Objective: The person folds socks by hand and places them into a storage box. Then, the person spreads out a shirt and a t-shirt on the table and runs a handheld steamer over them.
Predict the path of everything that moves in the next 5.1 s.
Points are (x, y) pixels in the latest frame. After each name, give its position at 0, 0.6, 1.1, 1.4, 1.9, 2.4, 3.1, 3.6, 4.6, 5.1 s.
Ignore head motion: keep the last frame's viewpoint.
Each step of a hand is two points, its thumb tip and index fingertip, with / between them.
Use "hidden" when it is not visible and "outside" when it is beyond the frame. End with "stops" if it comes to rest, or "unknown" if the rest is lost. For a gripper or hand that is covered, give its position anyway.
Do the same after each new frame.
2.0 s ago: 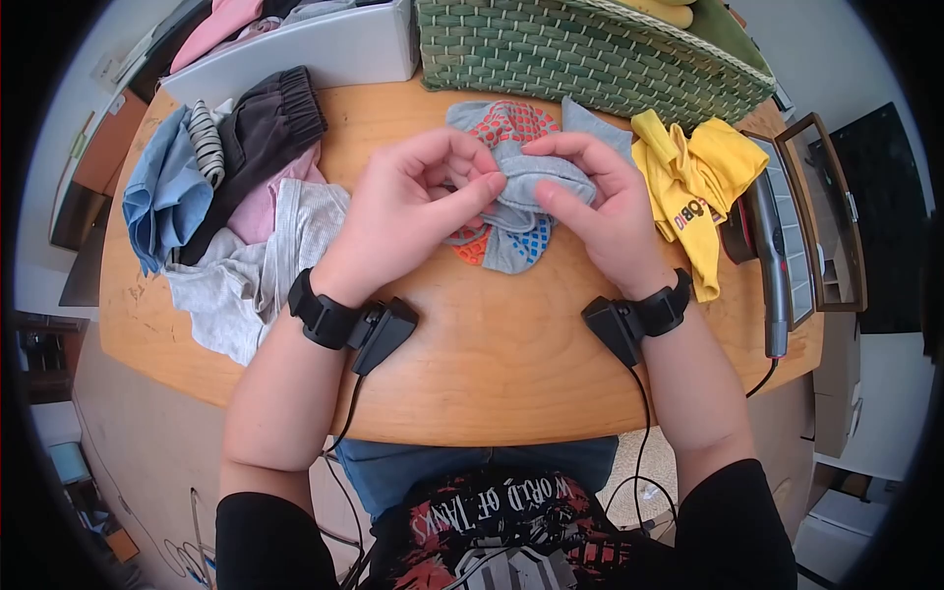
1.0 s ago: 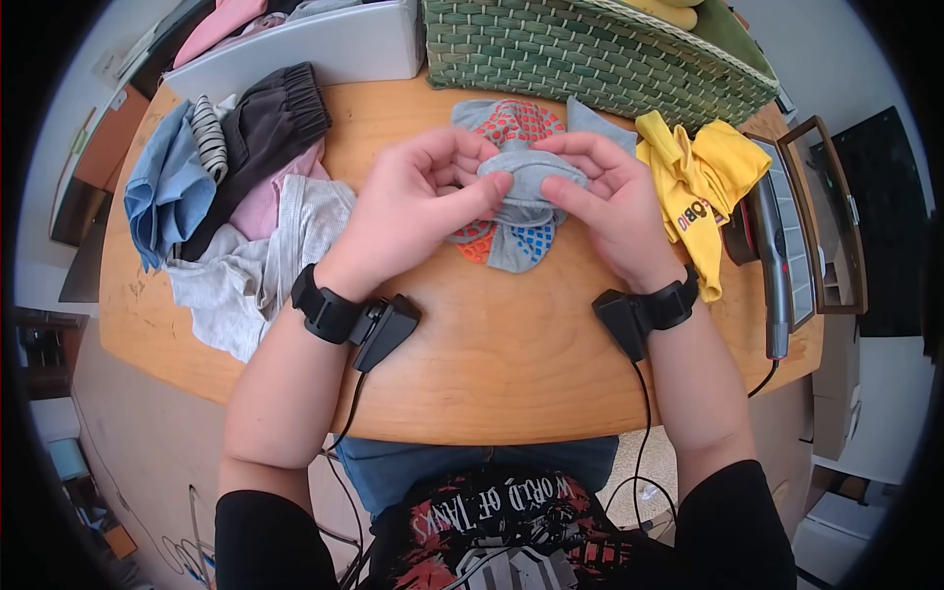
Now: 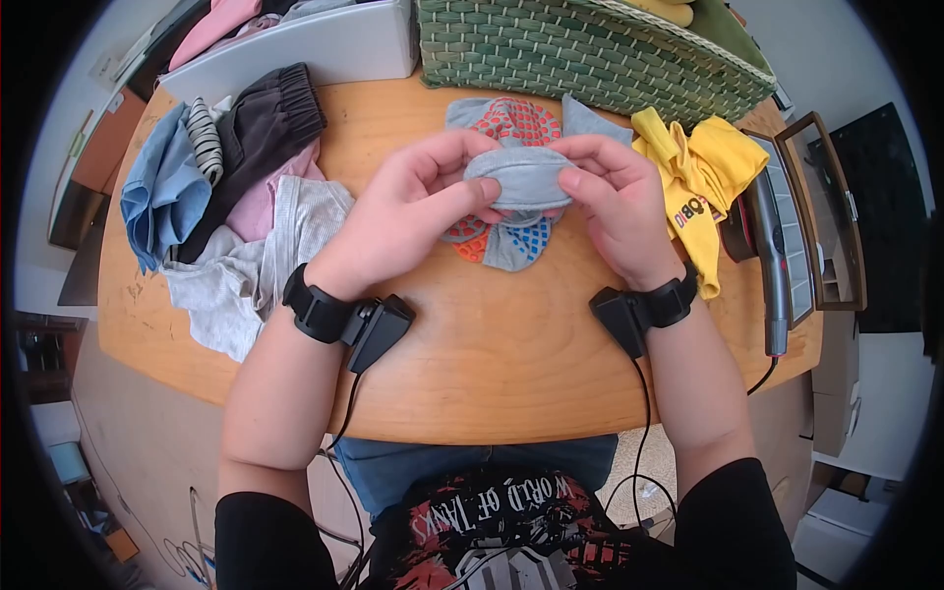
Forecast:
rolled gray sock: (521, 177) (510, 175) (489, 177) (479, 180) (493, 187) (509, 189) (515, 163) (521, 171) (531, 164) (552, 178)
left hand: (498, 183)/(512, 161) (504, 186)/(504, 163) (513, 192)/(505, 170) (504, 192)/(497, 167) (510, 195)/(510, 182) (502, 196)/(498, 178) (507, 205)/(513, 138) (498, 200)/(509, 153) (492, 187)/(501, 157) (494, 180)/(499, 160)
right hand: (561, 176)/(545, 148) (548, 184)/(538, 149) (532, 202)/(522, 145) (537, 199)/(543, 185) (529, 212)/(537, 167) (548, 194)/(550, 160) (544, 188)/(546, 138) (543, 201)/(548, 148) (552, 180)/(549, 133) (535, 203)/(538, 153)

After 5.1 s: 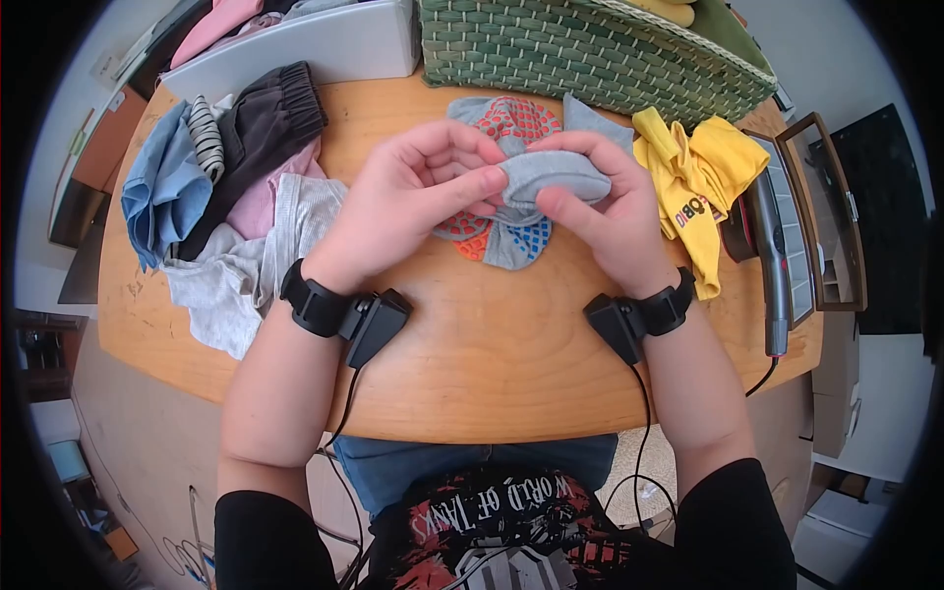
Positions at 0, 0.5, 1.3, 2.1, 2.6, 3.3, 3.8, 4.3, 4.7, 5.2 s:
rolled gray sock: (553, 177) (553, 186) (535, 168) (517, 161) (516, 191) (523, 173) (522, 187) (513, 188) (489, 328) (512, 334)
left hand: (495, 179)/(500, 159) (497, 173)/(495, 174) (496, 173)/(505, 150) (500, 193)/(505, 129) (486, 191)/(504, 163) (512, 203)/(517, 145) (503, 208)/(515, 166) (498, 206)/(509, 163) (481, 359)/(497, 289) (497, 355)/(533, 305)
right hand: (536, 202)/(539, 152) (531, 214)/(537, 165) (557, 174)/(548, 136) (545, 196)/(558, 124) (561, 198)/(544, 161) (551, 188)/(549, 140) (564, 180)/(541, 169) (572, 179)/(553, 150) (581, 140)/(550, 153) (569, 150)/(541, 162)

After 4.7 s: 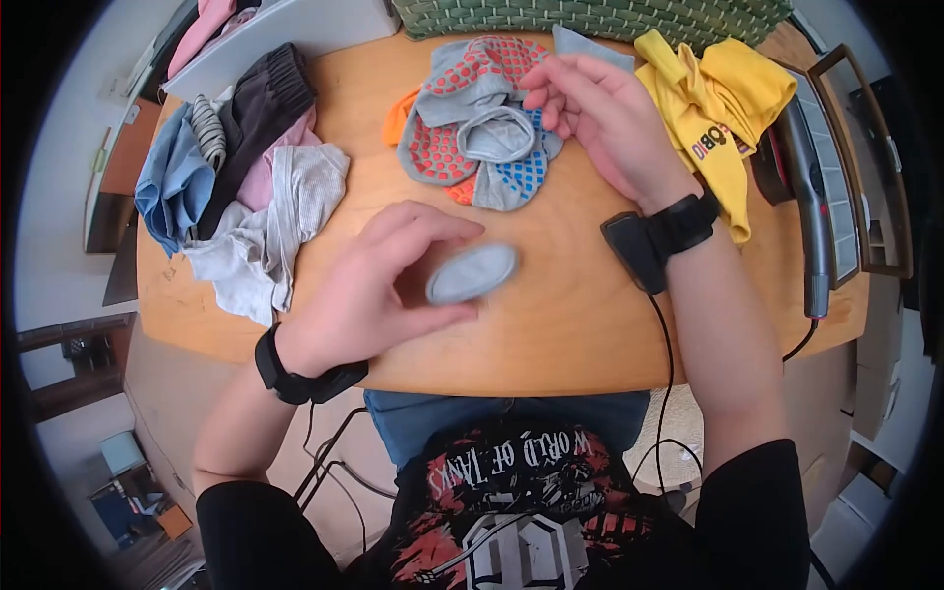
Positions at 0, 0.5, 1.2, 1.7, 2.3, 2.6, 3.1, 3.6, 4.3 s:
rolled gray sock: (472, 273) (500, 280) hidden hidden (457, 287) (456, 269) (502, 99) (504, 77) (492, 80)
left hand: (466, 306)/(476, 231) (484, 302)/(521, 247) (477, 274)/(502, 244) (500, 346)/(533, 247) (438, 313)/(449, 226) (444, 306)/(438, 247) (488, 137)/(493, 91) (475, 104)/(478, 75) (458, 116)/(455, 69)
right hand: (556, 65)/(527, 84) (545, 77)/(520, 94) (541, 86)/(518, 93) (540, 84)/(518, 97) (544, 82)/(521, 93) (550, 76)/(523, 88) (551, 90)/(532, 68) (548, 83)/(539, 49) (530, 98)/(517, 51)

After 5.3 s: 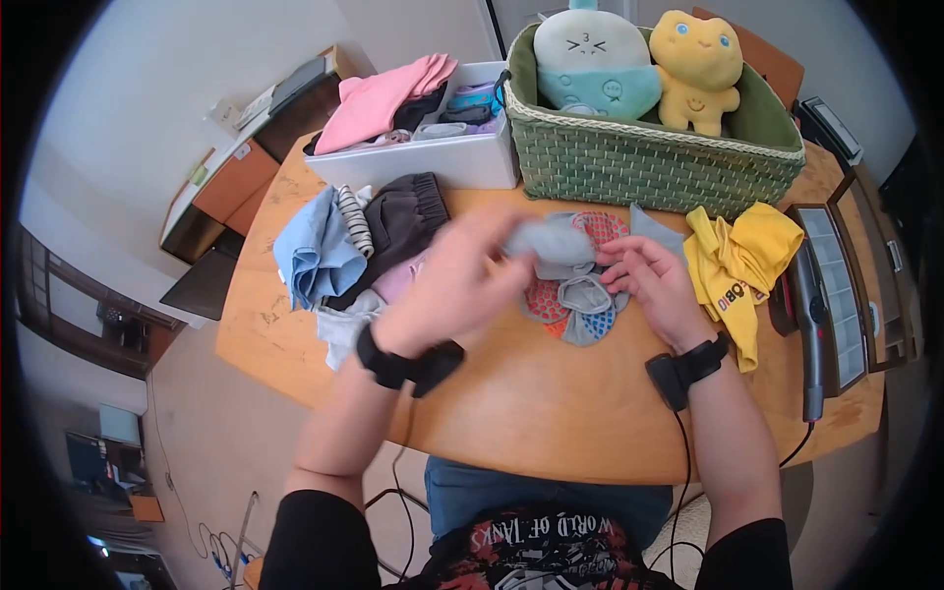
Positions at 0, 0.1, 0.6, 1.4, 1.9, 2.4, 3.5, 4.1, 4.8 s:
rolled gray sock: (546, 240) (490, 158) (457, 115) hidden hidden (451, 122) stops
gray sock with red grip dots: (578, 286) (578, 286) (578, 286) (578, 286) (578, 286) (578, 286) (616, 279) (605, 279) (602, 336)
left hand: (528, 252)/(532, 221) (478, 182)/(474, 154) (440, 116)/(440, 99) (479, 126)/(467, 118) (487, 119)/(469, 118) (522, 246)/(498, 231) (551, 260)/(532, 238) (563, 290)/(566, 289) (593, 338)/(611, 297)
right hand: (622, 259)/(605, 249) (623, 256)/(606, 252) (617, 261)/(603, 260) (613, 266)/(601, 267) (613, 266)/(601, 269) (613, 261)/(602, 263) (661, 243)/(645, 234) (655, 239)/(644, 232) (613, 315)/(616, 308)

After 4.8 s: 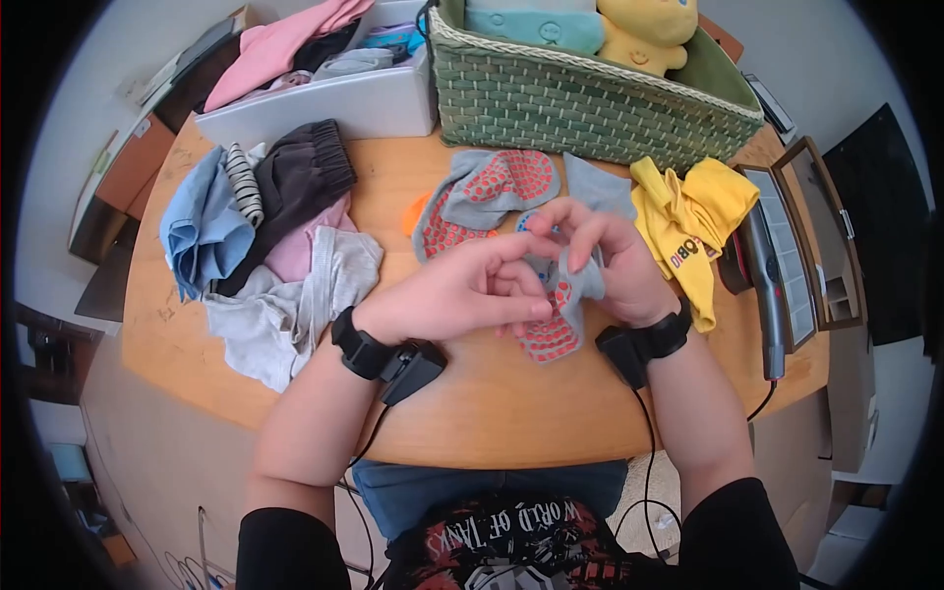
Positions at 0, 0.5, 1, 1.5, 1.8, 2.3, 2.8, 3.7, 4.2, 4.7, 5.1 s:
gray sock with red grip dots: (558, 302) (549, 321) (534, 288) (534, 303) (534, 306) (532, 303) (557, 273) (511, 220) (514, 204) (516, 210) (513, 200)
left hand: (544, 305)/(560, 254) (541, 318)/(538, 300) (524, 259)/(534, 249) (507, 277)/(499, 287) (522, 276)/(536, 260) (515, 267)/(510, 279) (532, 271)/(543, 200) (489, 190)/(508, 163) (499, 206)/(520, 186) stops
right hand: (570, 276)/(575, 268) (584, 243)/(572, 221) (590, 236)/(576, 252) (592, 262)/(575, 280) (577, 247)/(560, 265) (584, 244)/(551, 252) (607, 210)/(581, 228) (597, 194)/(570, 192) (560, 237)/(562, 218) (543, 273)/(542, 243) (542, 260)/(544, 236)

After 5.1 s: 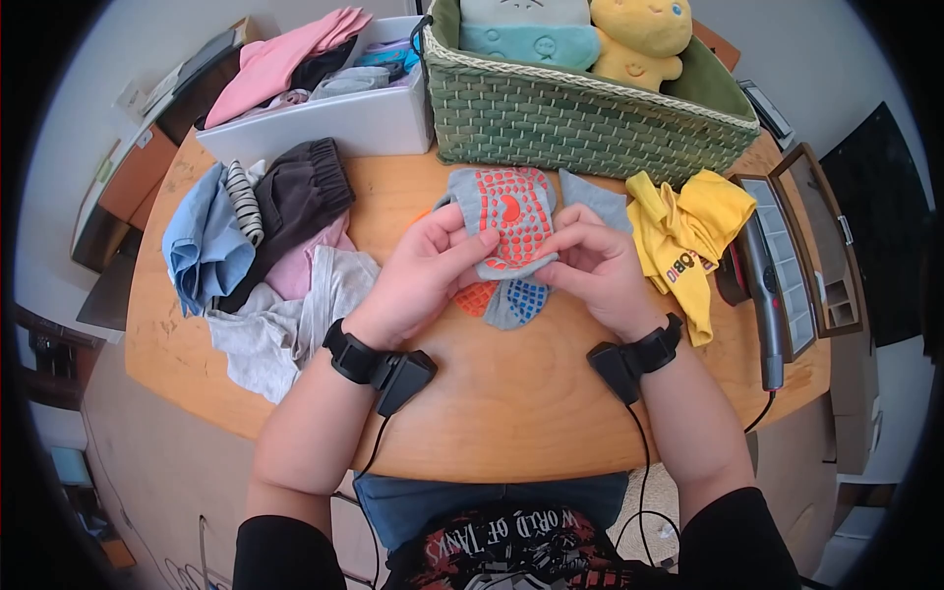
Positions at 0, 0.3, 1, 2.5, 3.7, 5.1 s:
left hand: (493, 231)/(515, 208) (501, 244)/(516, 205) (518, 270)/(527, 212) (499, 250)/(512, 215) (511, 256)/(529, 240) (513, 251)/(521, 230)
right hand: (537, 279)/(538, 256) (542, 264)/(542, 241) (549, 253)/(561, 233) (535, 279)/(531, 247) (557, 239)/(564, 218) (545, 246)/(543, 231)

